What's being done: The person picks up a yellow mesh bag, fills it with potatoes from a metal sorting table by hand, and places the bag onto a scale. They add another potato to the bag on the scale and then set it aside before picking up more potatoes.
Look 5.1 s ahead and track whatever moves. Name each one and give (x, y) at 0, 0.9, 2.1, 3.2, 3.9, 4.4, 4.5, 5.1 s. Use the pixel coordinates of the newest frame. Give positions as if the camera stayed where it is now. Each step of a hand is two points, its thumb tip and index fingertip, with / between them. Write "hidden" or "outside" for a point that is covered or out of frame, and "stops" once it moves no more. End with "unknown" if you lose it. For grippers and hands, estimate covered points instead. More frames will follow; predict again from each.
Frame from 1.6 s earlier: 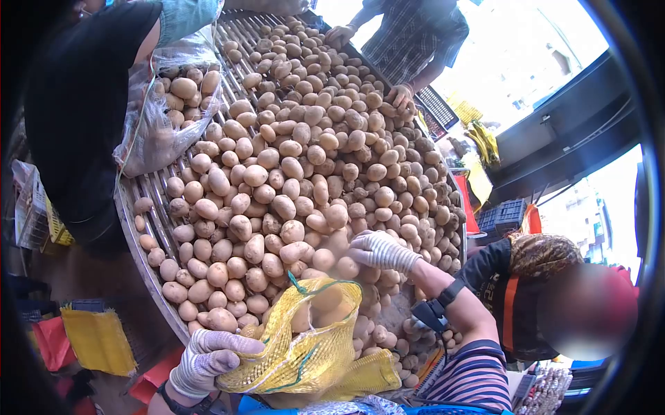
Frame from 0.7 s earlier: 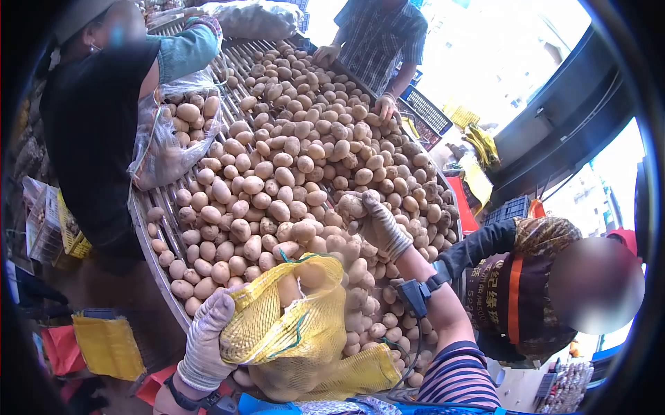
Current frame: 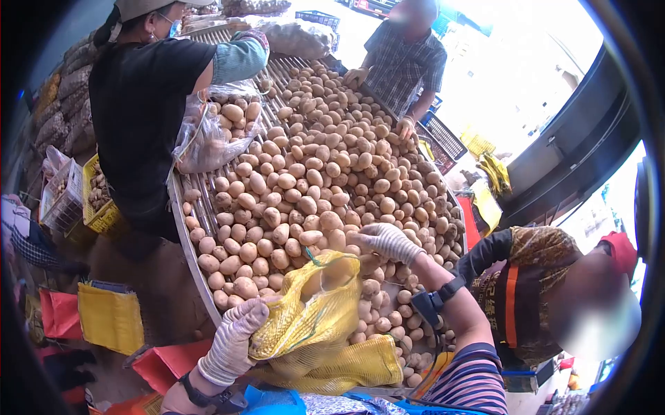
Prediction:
yellow mesh bag: (309, 309) (306, 288) (298, 314) (322, 356) outside outside outside outside
left hand: (260, 306)/(280, 300) (260, 303)/(278, 302) (249, 266)/(274, 260) (264, 327)/(289, 314) outside outside outside outside
right hand: (356, 242)/(354, 233) (326, 213)/(334, 202) (302, 275)/(293, 245) (411, 298)/(405, 313) outside outside outside outside

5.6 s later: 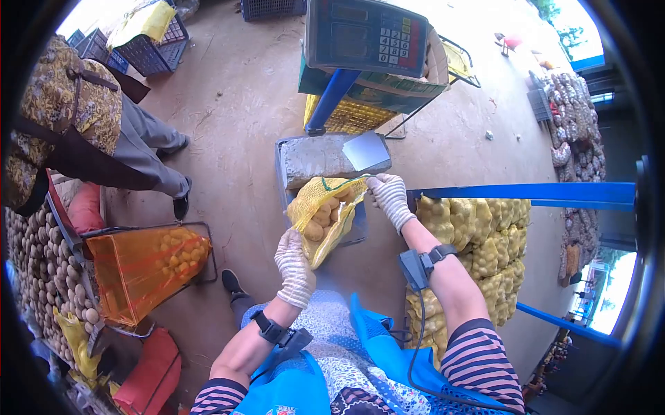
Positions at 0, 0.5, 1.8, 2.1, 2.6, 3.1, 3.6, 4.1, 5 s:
yellow mesh bag: (324, 216) (333, 209) (329, 203) (325, 197) stops
pale cracked potato: hidden (361, 183) (387, 208) (394, 211) (277, 382) outside outside outside hidden
left hand: (294, 229)/(301, 226) (312, 213)/(314, 212) (301, 208)/(300, 204) (329, 221)/(307, 191) (310, 398)/(266, 355) outside outside outside unknown
right hand: (367, 178)/(365, 186) (357, 177)/(354, 173) (384, 216)/(388, 196) (391, 226)/(391, 195) (302, 396)/(266, 363) outside outside outside (102, 410)/(99, 401)

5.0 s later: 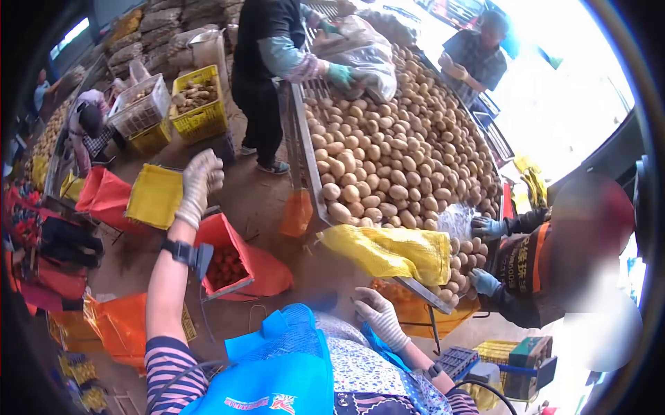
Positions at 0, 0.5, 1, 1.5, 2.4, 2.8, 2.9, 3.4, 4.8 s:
yellow mesh bag: (390, 252) (393, 251) (393, 242) (405, 217) (357, 214) (383, 220) (381, 220) (369, 205) (375, 238)
left hand: (211, 160)/(210, 156) (360, 241)/(358, 248) (418, 240)/(417, 244) (431, 178)/(433, 185) (356, 162)/(367, 174) (392, 187)/(395, 195) (391, 189)/(394, 196) (364, 158)/(376, 167) (347, 209)/(353, 213)
right hand: (356, 305)/(354, 292) (444, 248)/(456, 242) (416, 258)/(419, 250) (441, 200)/(450, 191) (431, 214)/(418, 217) (382, 181)/(379, 166) (382, 183)/(383, 165) (422, 193)/(427, 181) (254, 165)/(253, 171)

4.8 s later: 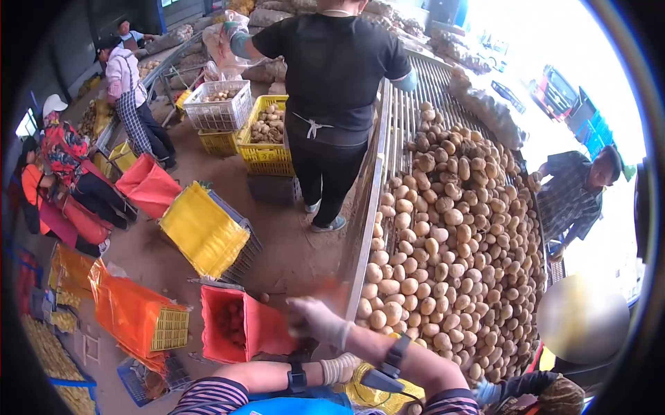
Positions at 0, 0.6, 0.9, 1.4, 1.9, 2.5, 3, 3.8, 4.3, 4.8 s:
yellow mesh bag: (382, 386) (391, 363) (389, 367) (397, 369) (392, 378) (392, 378) (403, 389) (386, 396) (383, 405) (385, 399)
round tan potato: hidden hidden hidden hidden hidden (426, 303) (400, 385) hidden hidden hidden
left hand: (368, 360)/(372, 362) (381, 340)/(389, 342) (376, 345)/(383, 346) (386, 354)/(391, 357) (382, 371)/(387, 373) (384, 364)/(390, 365) (404, 361)/(413, 363) (373, 413)/(373, 412) outside (374, 411)/(378, 408)
right hand: (285, 299)/(284, 297) (412, 296)/(424, 275) (416, 354)/(424, 334) (423, 299)/(426, 292) (429, 349)/(431, 335) (432, 303)/(422, 302) (395, 394)/(395, 384) (367, 350)/(364, 340) (375, 362)/(372, 351) (403, 356)/(399, 351)

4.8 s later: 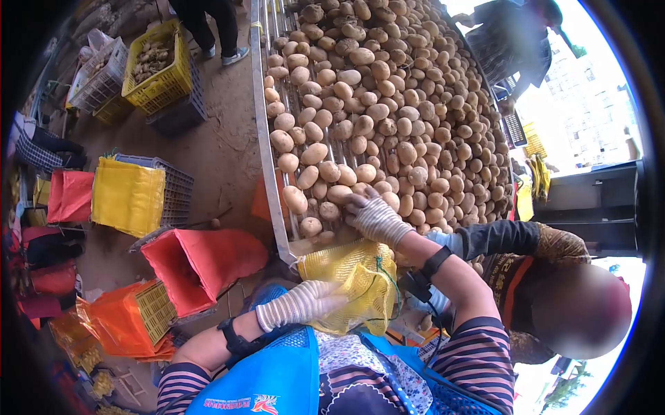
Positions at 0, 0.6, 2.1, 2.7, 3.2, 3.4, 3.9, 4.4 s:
yellow mesh bag: (353, 285) (322, 272) (352, 254) (342, 243) stops
handful of small potatoes: hidden hidden hidden (322, 128) (323, 157) (313, 156) (288, 155) (180, 277)
left hand: (344, 306)/(350, 300) (309, 241)/(324, 246) (344, 233)/(346, 235) (334, 141)/(336, 136) (315, 134)/(337, 142) (300, 134)/(323, 142) (259, 136)/(289, 133) (163, 266)/(174, 265)
right hand: (357, 226)/(350, 221) (283, 161)/(274, 138) (376, 153)/(379, 142) (361, 152)/(359, 142) (351, 137)/(355, 125) (358, 130)/(355, 122) (327, 129)/(332, 120) (336, 145)/(343, 135)

